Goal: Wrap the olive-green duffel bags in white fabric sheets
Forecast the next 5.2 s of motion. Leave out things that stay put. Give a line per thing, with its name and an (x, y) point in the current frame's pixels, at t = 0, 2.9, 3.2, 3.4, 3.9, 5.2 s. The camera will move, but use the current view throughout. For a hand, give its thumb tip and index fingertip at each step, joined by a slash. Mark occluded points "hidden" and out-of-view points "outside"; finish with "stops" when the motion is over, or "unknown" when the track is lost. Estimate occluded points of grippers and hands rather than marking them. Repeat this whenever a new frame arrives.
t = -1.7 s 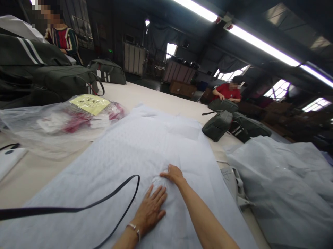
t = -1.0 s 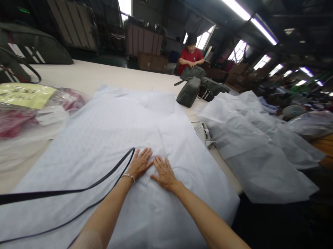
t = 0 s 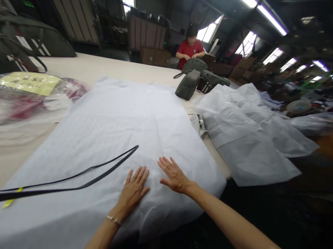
small piece of clear tape: hidden hidden (206, 140) (174, 151) (142, 175) (149, 140)
right hand: (160, 181)/(158, 163) (206, 132)/(206, 136) (207, 137)/(207, 139) (176, 149)/(176, 152) (144, 171)/(145, 172) (145, 151)/(146, 145)

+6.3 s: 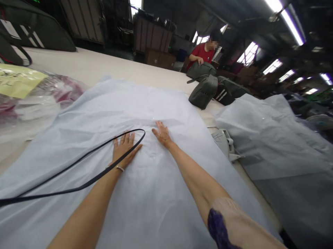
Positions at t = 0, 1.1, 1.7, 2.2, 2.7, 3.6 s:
white fabric sheet: (135, 152) (135, 152) (131, 169) (131, 172) (131, 174) (138, 185)
left hand: (139, 144)/(133, 133) outside outside outside outside outside
right hand: (152, 128)/(156, 121) outside/(186, 244) outside outside outside outside

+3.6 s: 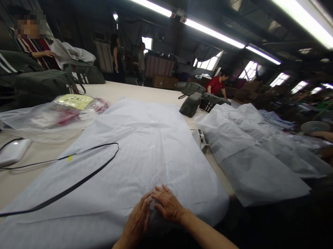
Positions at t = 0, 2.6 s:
left hand: (146, 210)/(154, 199) (153, 215)/(152, 204)
right hand: (155, 207)/(150, 196) (201, 150)/(200, 152)

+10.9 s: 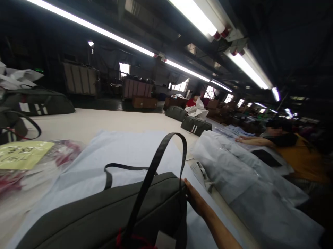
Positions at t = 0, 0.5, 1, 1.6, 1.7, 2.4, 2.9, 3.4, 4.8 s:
olive-green duffel bag with white stripes: (112, 218) (113, 220) (130, 191) (124, 189) (125, 189) (127, 183) (125, 186) (125, 189) (121, 182)
right hand: (186, 181)/(176, 183) (195, 181)/(185, 172) (183, 161)/(176, 159) (166, 197)/(164, 178) (163, 187)/(161, 175) (148, 146)/(148, 148) (154, 138)/(154, 136) (148, 170)/(150, 172) (156, 158)/(147, 155)

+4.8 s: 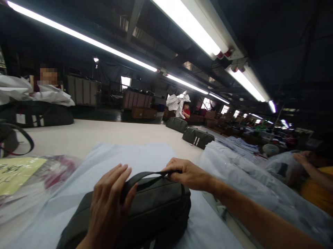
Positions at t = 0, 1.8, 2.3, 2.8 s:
olive-green duffel bag with white stripes: (130, 214) (122, 218) (129, 221) (137, 226)
left hand: (133, 188)/(132, 173) (131, 210)/(134, 188) unknown
right hand: (170, 179)/(160, 176) (144, 176)/(144, 174) (181, 179)/(178, 166) outside

